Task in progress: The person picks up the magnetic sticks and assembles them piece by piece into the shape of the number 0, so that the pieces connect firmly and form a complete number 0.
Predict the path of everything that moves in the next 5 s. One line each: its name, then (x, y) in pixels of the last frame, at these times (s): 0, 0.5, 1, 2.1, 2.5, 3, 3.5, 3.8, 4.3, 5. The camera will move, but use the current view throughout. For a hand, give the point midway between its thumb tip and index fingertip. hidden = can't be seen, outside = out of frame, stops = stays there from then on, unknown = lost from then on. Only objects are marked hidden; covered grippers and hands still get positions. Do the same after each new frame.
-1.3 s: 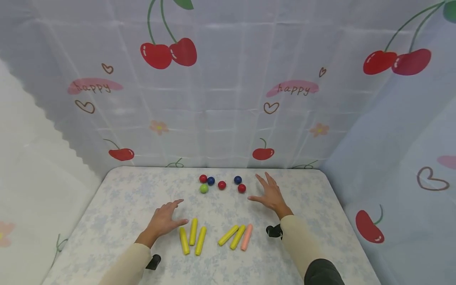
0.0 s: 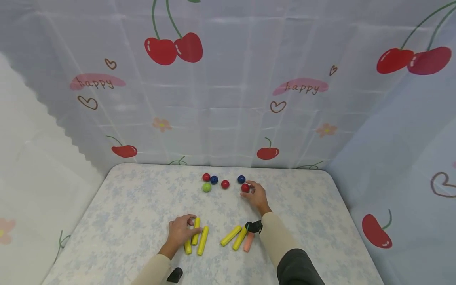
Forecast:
yellow magnetic stick: (196, 231) (195, 231) (195, 228) (213, 199) (221, 195) stops
red magnetic ball: (245, 188) (245, 187) (245, 187) (245, 187) (244, 188) (244, 188) (245, 188) (244, 189) (239, 190) (236, 191)
left hand: (201, 223) (201, 223) (200, 219) (219, 201) (226, 196) (228, 194) stops
right hand: (245, 188) (245, 187) (245, 187) (244, 189) (244, 187) (243, 188) (244, 188) (243, 189) (238, 190) (236, 191)

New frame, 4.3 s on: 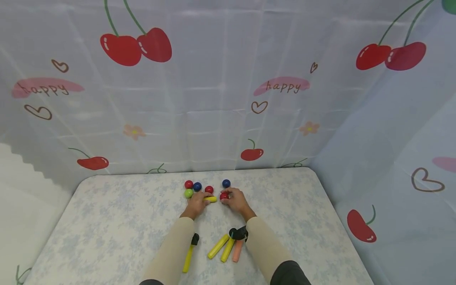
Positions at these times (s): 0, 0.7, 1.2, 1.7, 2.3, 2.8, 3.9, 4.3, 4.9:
left hand: (214, 200) (214, 200) (212, 199) (196, 194) (191, 197) (193, 199) (189, 212) (191, 239) (194, 249)

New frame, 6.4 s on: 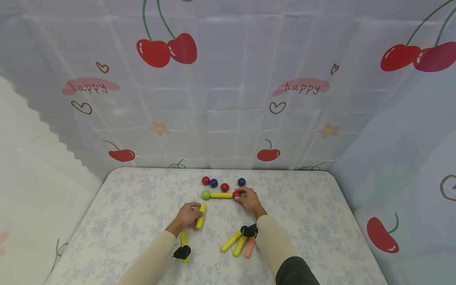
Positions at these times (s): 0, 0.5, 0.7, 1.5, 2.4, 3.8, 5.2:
red magnetic ball: (206, 180) (206, 180) (206, 180) (206, 180) (206, 180) (196, 187) (200, 225)
left hand: (204, 210) (206, 205) (206, 205) (205, 206) (202, 195) (200, 188) (205, 229)

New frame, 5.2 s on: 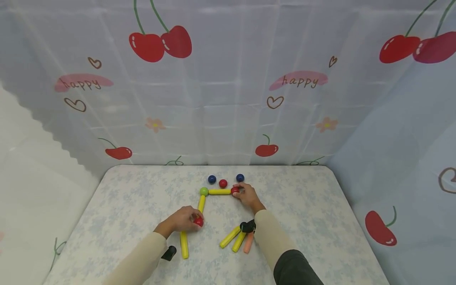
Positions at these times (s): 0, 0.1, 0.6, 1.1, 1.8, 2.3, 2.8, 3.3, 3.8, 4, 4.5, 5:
yellow magnetic stick: (185, 245) (185, 245) (185, 245) (185, 245) (185, 245) (185, 244) (181, 243) (190, 248) (196, 247) stops
left hand: (203, 225) (204, 226) (206, 227) (206, 227) (192, 222) (190, 233) (188, 235) (195, 238) (201, 239) stops

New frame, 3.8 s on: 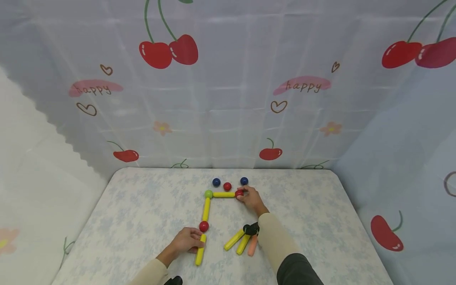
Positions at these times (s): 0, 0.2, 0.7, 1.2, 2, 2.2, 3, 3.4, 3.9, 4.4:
blue magnetic ball: (216, 182) (216, 182) (216, 182) (216, 182) (216, 182) (216, 182) (216, 182) (215, 182) (216, 184) (208, 217)
left hand: (206, 241) (205, 241) (205, 240) (205, 239) (203, 234) (200, 224) (220, 181) (219, 184) (221, 186) (214, 222)

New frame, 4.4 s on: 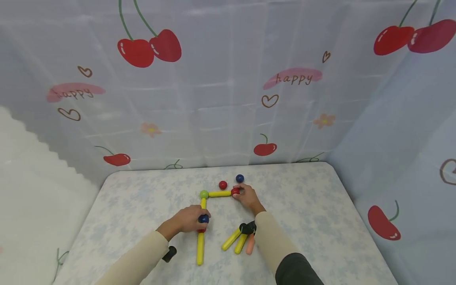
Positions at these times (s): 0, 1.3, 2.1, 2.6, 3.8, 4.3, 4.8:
blue magnetic ball: (204, 219) (200, 266) stops
left hand: (211, 223) (206, 270) stops
right hand: (235, 192) (235, 191) (236, 191) (235, 191) (233, 218) (232, 242) (229, 244)

